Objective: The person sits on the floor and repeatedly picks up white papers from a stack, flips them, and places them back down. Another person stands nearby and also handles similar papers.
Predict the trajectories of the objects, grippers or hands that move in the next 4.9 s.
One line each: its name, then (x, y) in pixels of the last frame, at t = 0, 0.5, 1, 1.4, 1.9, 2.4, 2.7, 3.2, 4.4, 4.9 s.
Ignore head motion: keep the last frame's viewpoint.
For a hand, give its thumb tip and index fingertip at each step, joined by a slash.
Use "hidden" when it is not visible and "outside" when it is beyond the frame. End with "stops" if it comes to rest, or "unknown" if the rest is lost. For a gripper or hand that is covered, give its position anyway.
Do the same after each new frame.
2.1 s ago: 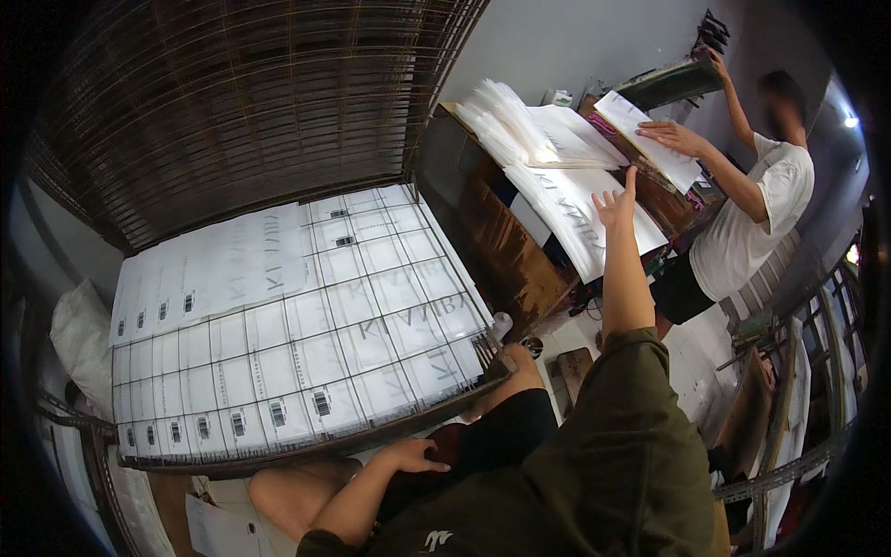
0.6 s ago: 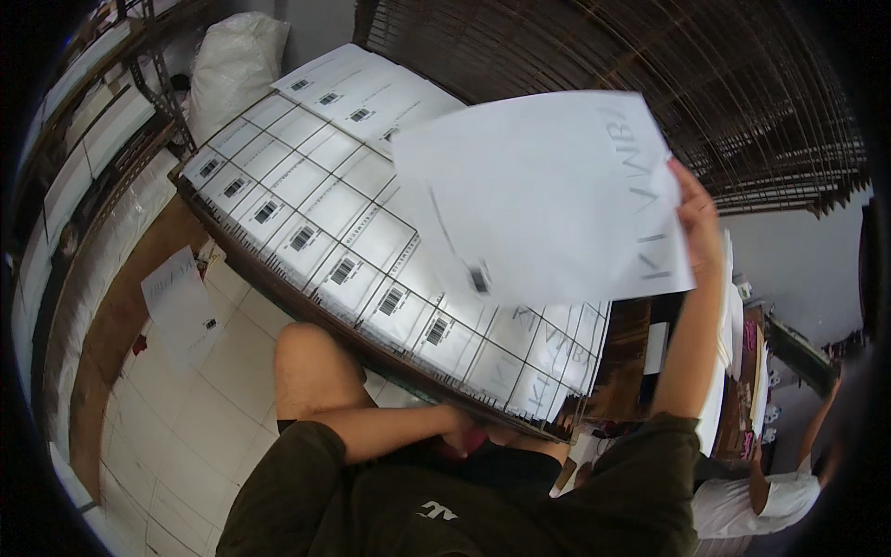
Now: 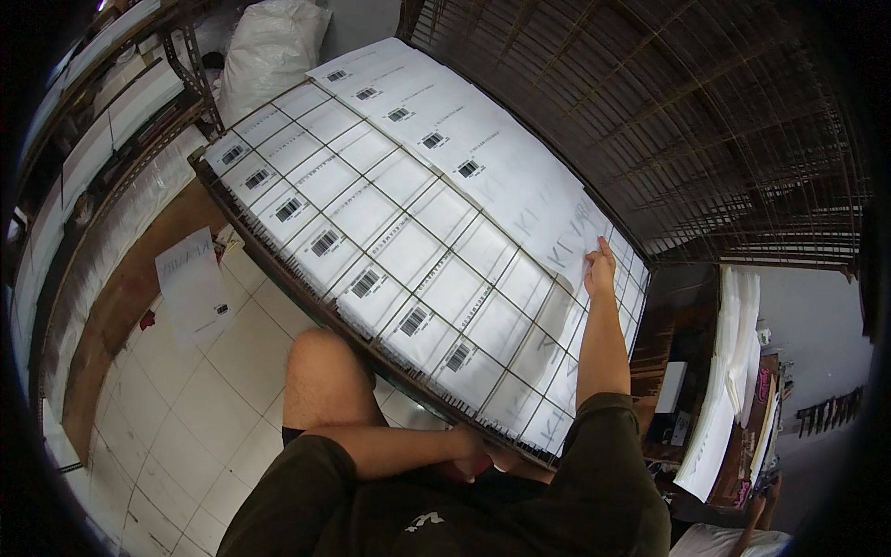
white KLAMBY printed sheet: hidden hidden hidden hidden (793, 461) (793, 461) (793, 461) (758, 455) (605, 214) (564, 232)
left hand: (467, 480)/(487, 462) (466, 485)/(466, 459) (454, 485)/(454, 460) (450, 483)/(449, 454) (452, 478)/(454, 451) (453, 478)/(454, 451) (453, 477)/(453, 450) (450, 477)/(447, 451) (464, 484)/(470, 458) (462, 485)/(469, 458)
right hand: (588, 255)/(597, 237) (595, 250)/(612, 239) (594, 420)/(611, 409) (583, 442)/(597, 433) (584, 445)/(600, 437) (751, 445)/(747, 442) (756, 441)/(742, 441) (754, 408)/(758, 427) (692, 292)/(698, 250) (615, 291)/(624, 270)

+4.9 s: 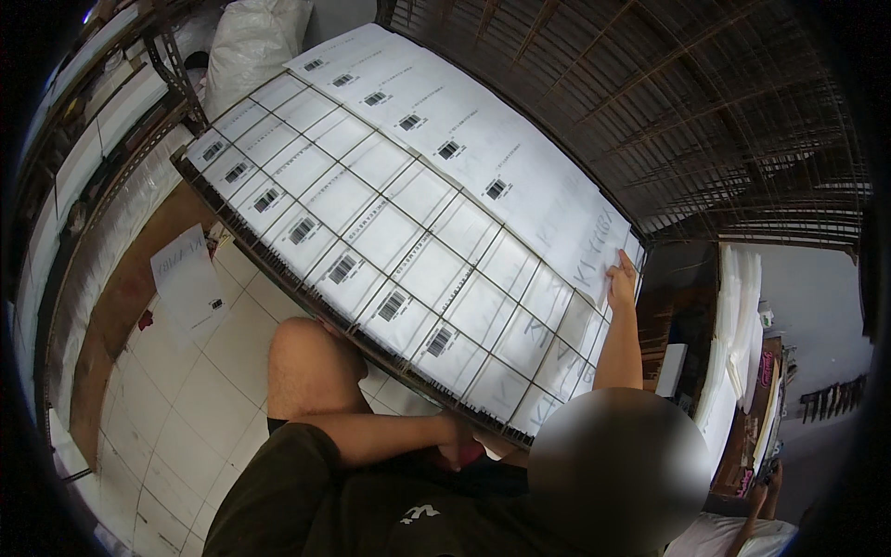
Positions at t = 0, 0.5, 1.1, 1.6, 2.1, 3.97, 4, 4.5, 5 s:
white KLAMBY printed sheet: (554, 212) (556, 209) (516, 165) stops
white KLAMBY printed sheet: hidden hidden hidden hidden (784, 437) (694, 348) (689, 322) (595, 222) (576, 241)
left hand: (453, 473)/(461, 445) (453, 472)/(454, 445) (452, 474)/(458, 449) (446, 474)/(446, 448) (444, 466)/(442, 438) (448, 469)/(456, 448) (448, 469)/(456, 448) (446, 468)/(454, 449) (449, 470)/(469, 449)
right hand: (610, 272)/(621, 251) (611, 262)/(621, 239) (615, 260)/(632, 246) (586, 417)/(606, 406) (602, 430)/(625, 422) (792, 322)/(779, 259) (790, 314)/(778, 247) (657, 299)/(664, 273) (632, 283)/(640, 263)

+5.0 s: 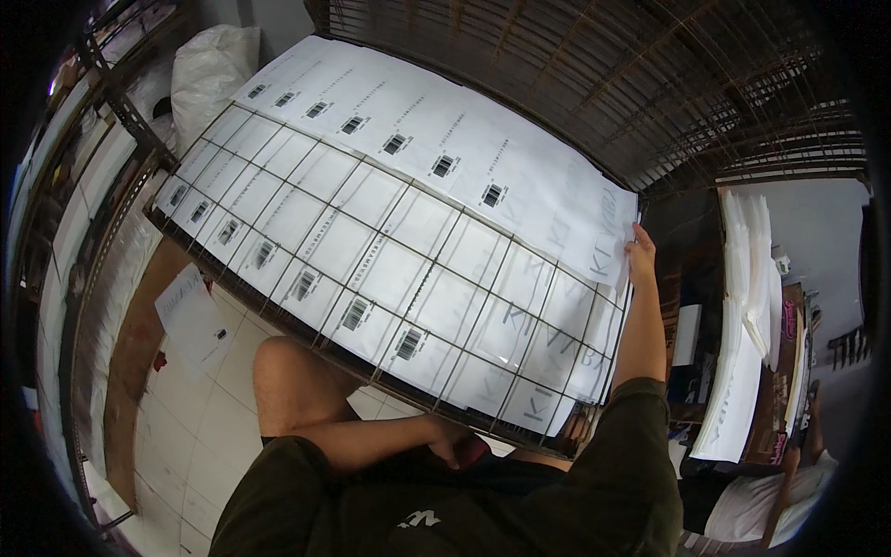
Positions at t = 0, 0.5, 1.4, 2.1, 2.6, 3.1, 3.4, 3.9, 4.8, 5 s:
white KLAMBY printed sheet: hidden hidden (814, 401) (763, 378) (726, 316) (163, 234) (163, 141) (210, 188) (230, 194) (233, 194)
left hand: (452, 471)/(474, 446) (451, 471)/(476, 446) (444, 460)/(443, 432) (450, 459)/(453, 429) (458, 462)/(451, 436) (465, 456)/(458, 435) (461, 463)/(456, 440) (482, 463)/(485, 440) (505, 451)/(506, 442) (508, 448)/(509, 440)
right hand: (628, 247)/(634, 224) (629, 243)/(637, 225) (674, 411)/(698, 395) (772, 368)/(770, 374) (824, 235)/(808, 142) unknown

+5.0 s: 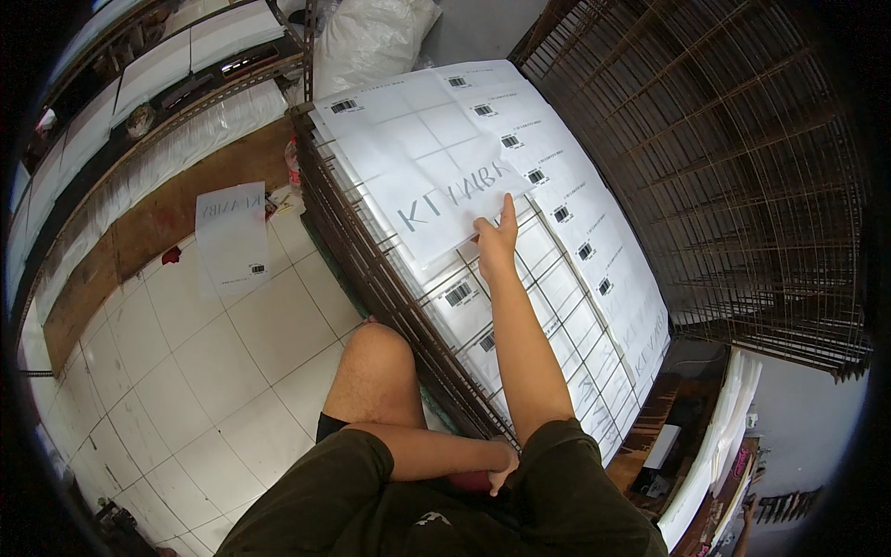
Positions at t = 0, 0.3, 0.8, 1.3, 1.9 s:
left hand: (519, 486)/(517, 480) (521, 483)/(519, 479) (526, 470)/(523, 470) (474, 490)/(484, 465) (461, 482)/(460, 451)
right hand: (477, 223)/(507, 196) (480, 225)/(510, 198) (480, 225)/(508, 210) (593, 389)/(621, 368) (705, 477)/(700, 476)

